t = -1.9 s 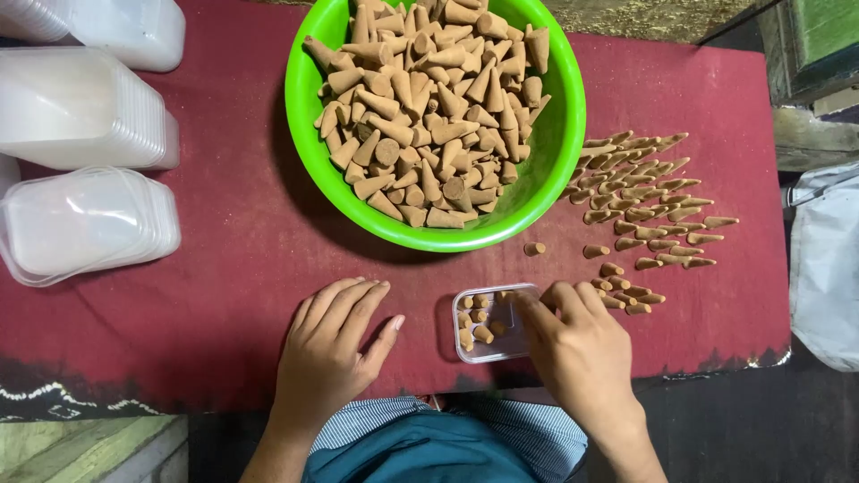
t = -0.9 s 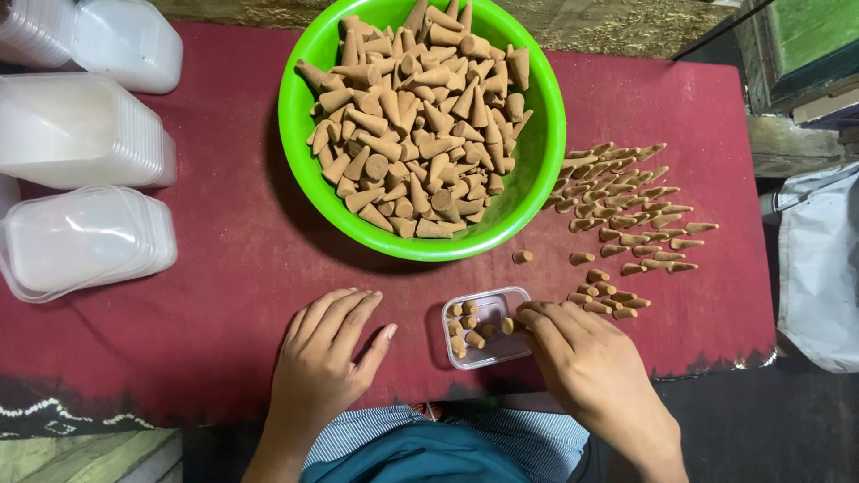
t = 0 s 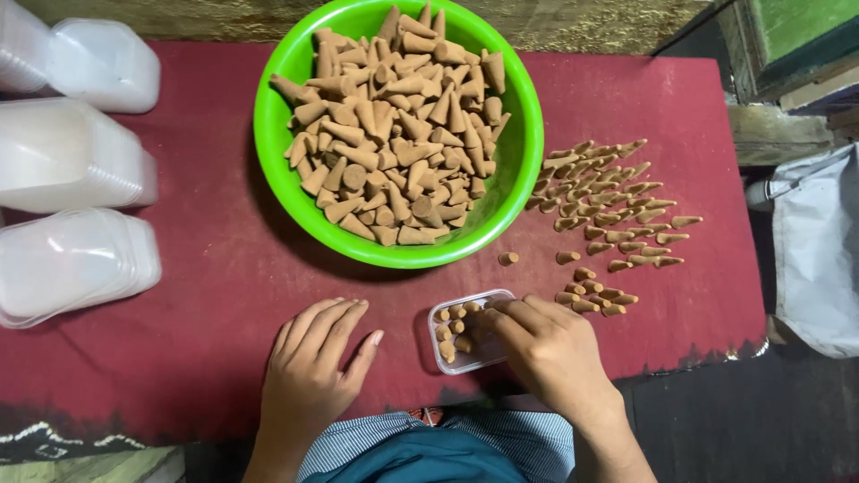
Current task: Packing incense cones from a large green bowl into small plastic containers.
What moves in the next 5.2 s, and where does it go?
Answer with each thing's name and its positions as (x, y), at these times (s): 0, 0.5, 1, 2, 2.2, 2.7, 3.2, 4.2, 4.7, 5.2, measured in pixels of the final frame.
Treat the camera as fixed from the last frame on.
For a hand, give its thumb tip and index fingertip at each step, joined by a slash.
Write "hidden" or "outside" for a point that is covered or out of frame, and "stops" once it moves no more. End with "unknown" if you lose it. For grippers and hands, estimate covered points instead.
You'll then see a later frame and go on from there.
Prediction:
brown incense cone: (509, 258) (505, 257) (479, 329) (479, 324) stops
brown incense cone: (566, 298) (566, 298) (566, 298) (566, 298) (566, 298) (570, 291) (569, 293) (563, 288) (561, 293) (495, 308)
right hand: (506, 322)/(490, 318) (511, 264)/(515, 252) (495, 329)/(497, 320) (529, 341)/(507, 335) (568, 321)/(555, 311) (565, 293)/(575, 282) (568, 299)/(572, 289) (579, 315)/(562, 286) (573, 308)/(567, 293) (504, 330)/(504, 300)

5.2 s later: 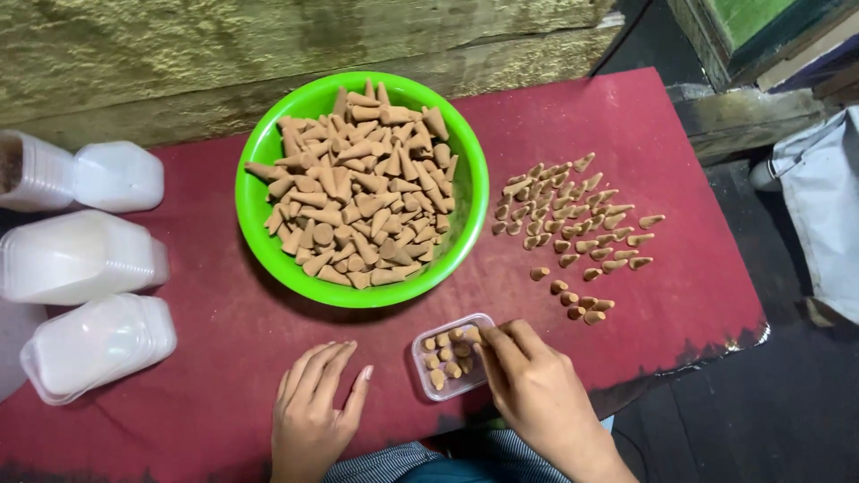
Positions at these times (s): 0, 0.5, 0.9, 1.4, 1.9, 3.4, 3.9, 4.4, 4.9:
brown incense cone: hidden hidden (582, 317) (582, 317) (582, 317) (595, 317) (598, 336) (556, 333) (551, 325)
left hand: (364, 368)/(353, 348) (364, 373)/(350, 349) (363, 373)/(349, 349) (366, 373)/(352, 349) (367, 372)/(354, 349) (370, 362)/(364, 345) (366, 362)/(351, 341) (361, 371)/(336, 345) (360, 371)/(330, 343)
right hand: (481, 353)/(479, 324) (486, 360)/(480, 335) (484, 353)/(487, 327) (481, 357)/(483, 346) (486, 360)/(489, 336) (598, 323)/(599, 307) (598, 342)/(608, 328) (555, 336)/(560, 324) (568, 339)/(574, 328)

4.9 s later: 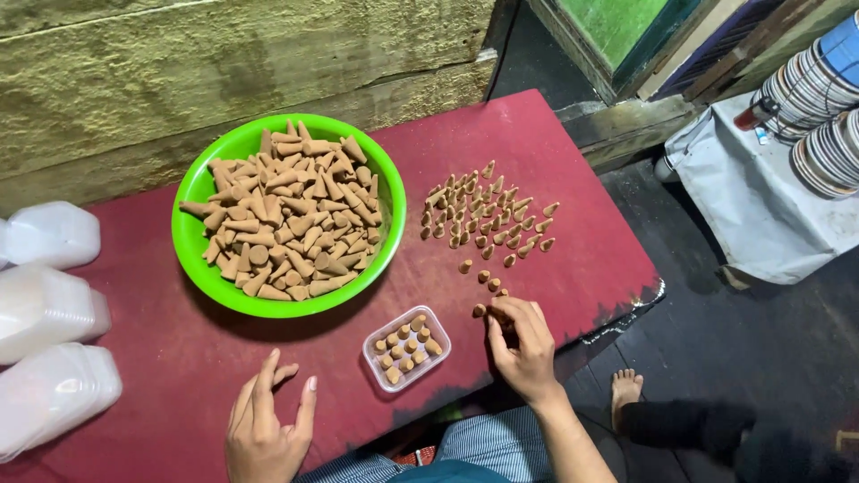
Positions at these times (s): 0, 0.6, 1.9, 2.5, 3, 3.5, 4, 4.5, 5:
brown incense cone: hidden (504, 309) (498, 351) (434, 346) (433, 335) stops
brown incense cone: hidden (504, 293) (504, 293) (504, 293) (504, 293) (504, 293) (510, 295) (516, 293) (518, 327)
left hand: (308, 378)/(275, 353) (307, 368)/(283, 350) (310, 374)/(297, 356) (312, 377)/(291, 355) (313, 374)/(293, 354) (398, 365)/(381, 332) (459, 361)/(439, 340) (444, 341)/(430, 340) (440, 352)/(422, 346)
right hand: (492, 315)/(494, 304) (493, 328)/(521, 304) (498, 360)/(503, 349) (432, 357)/(435, 349) (431, 353)/(429, 336) (506, 312)/(518, 288) (513, 295)/(513, 290) (519, 296)/(522, 291) (524, 331)/(527, 320)

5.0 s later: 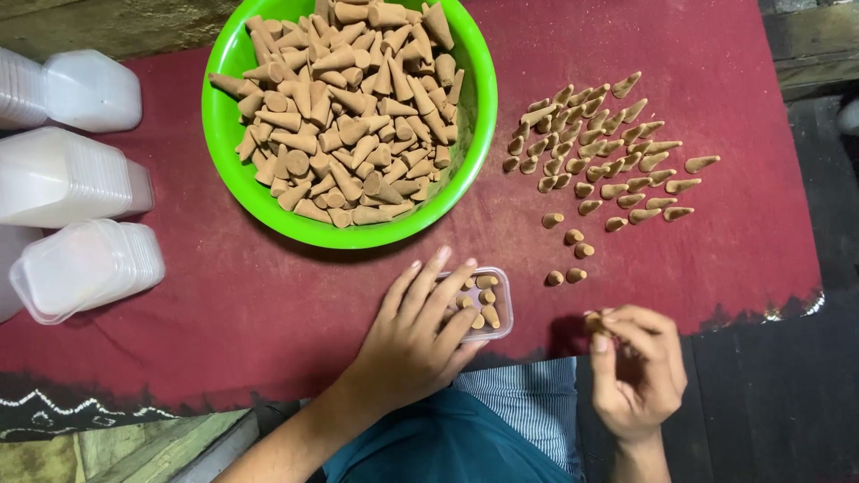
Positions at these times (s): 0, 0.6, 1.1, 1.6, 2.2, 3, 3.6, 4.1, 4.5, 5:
brown incense cone: (595, 322) (481, 297) (471, 300) (479, 287) stops
brown incense cone: (576, 275) (576, 275) (576, 275) (576, 275) (606, 286) (477, 308) (472, 321) stops
left hand: (487, 332)/(466, 319) (468, 339)/(455, 306) (457, 335)/(449, 303) (462, 337)/(454, 305) (471, 339)/(448, 300) (463, 338)/(447, 302) (465, 340)/(455, 308) (472, 342)/(457, 302) stops
right hand: (602, 332)/(611, 320) (519, 322)/(481, 299) (487, 306)/(471, 296) (598, 283)/(605, 272) (602, 293)/(601, 276) (479, 320)/(477, 311) (486, 328)/(484, 304) (564, 283)/(571, 272) (546, 294)/(557, 266) (580, 256)/(585, 247)

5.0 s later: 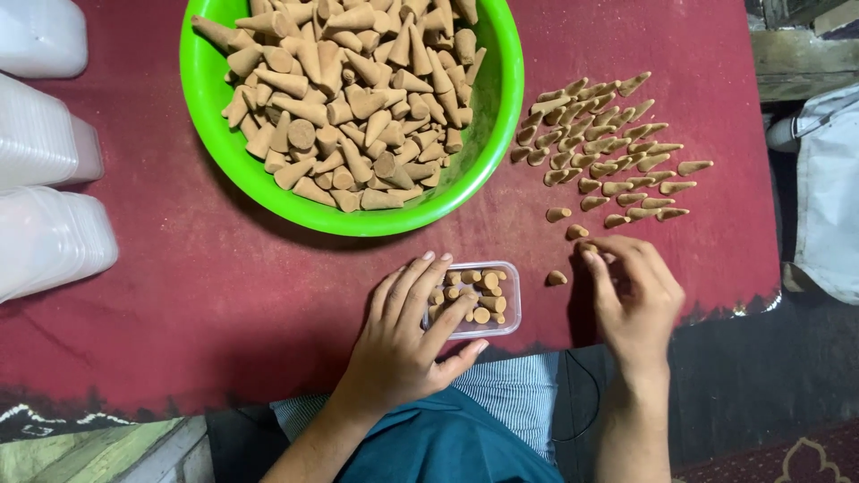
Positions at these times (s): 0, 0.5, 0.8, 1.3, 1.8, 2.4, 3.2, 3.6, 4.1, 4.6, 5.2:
brown incense cone: (587, 250) (495, 290) (485, 296) stops
brown incense cone: (576, 232) (576, 232) (576, 232) (576, 232) (591, 238) (484, 290) (476, 296) (473, 296) (476, 291) (476, 282) (476, 282)
left hand: (482, 339)/(471, 297) (480, 335)/(465, 291) (480, 337)/(464, 293) (479, 338)/(465, 295) (483, 342)/(461, 293) (480, 338)/(451, 287) (477, 335)/(458, 286) (479, 335)/(461, 285) (477, 333)/(462, 284) (477, 335)/(470, 281) (476, 332)/(476, 286)
right hand: (589, 251)/(593, 242) (529, 310)/(494, 286) (497, 308)/(486, 299) (569, 278)/(576, 264) (585, 242)/(590, 226) (495, 305)/(493, 292) (472, 304)/(475, 296) (471, 302)/(478, 293) (468, 298)/(477, 293) (485, 303)/(492, 287) (579, 300)/(580, 298)

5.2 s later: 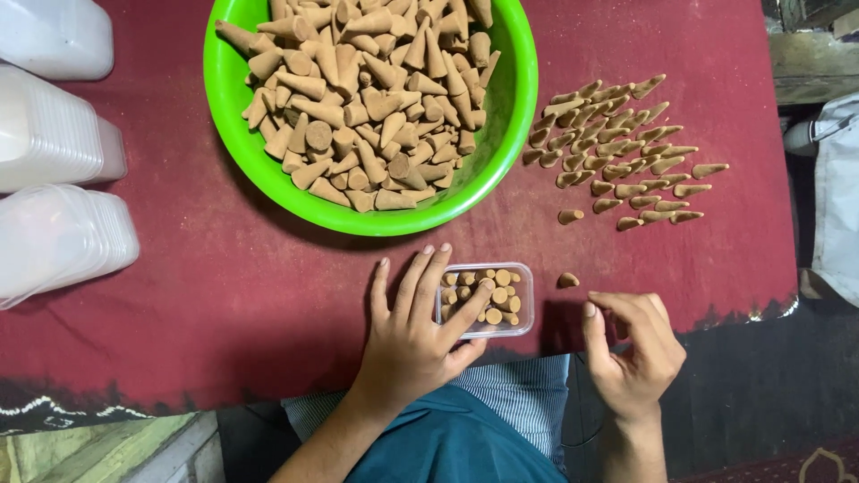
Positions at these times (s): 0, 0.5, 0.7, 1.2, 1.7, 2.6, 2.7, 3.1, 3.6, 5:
brown incense cone: (568, 280) (571, 281) (585, 276) (520, 107) hidden hidden hidden hidden hidden hidden
left hand: (487, 333)/(487, 286) (486, 330)/(492, 285) (487, 332)/(491, 286) (488, 332)/(492, 288) (485, 336)/(485, 289) (481, 332)/(487, 287) (483, 333)/(487, 287) (483, 333)/(489, 286) (488, 331)/(488, 286) (480, 336)/(472, 302)
right hand: (591, 301)/(592, 299) (564, 293)/(575, 272) (582, 283)/(588, 270) (512, 123)/(519, 85) (477, 87)/(459, 61) (490, 120)/(472, 102) (478, 118)/(470, 98) (422, 187)/(412, 158) (486, 160)/(484, 145) (358, 184)/(336, 162)

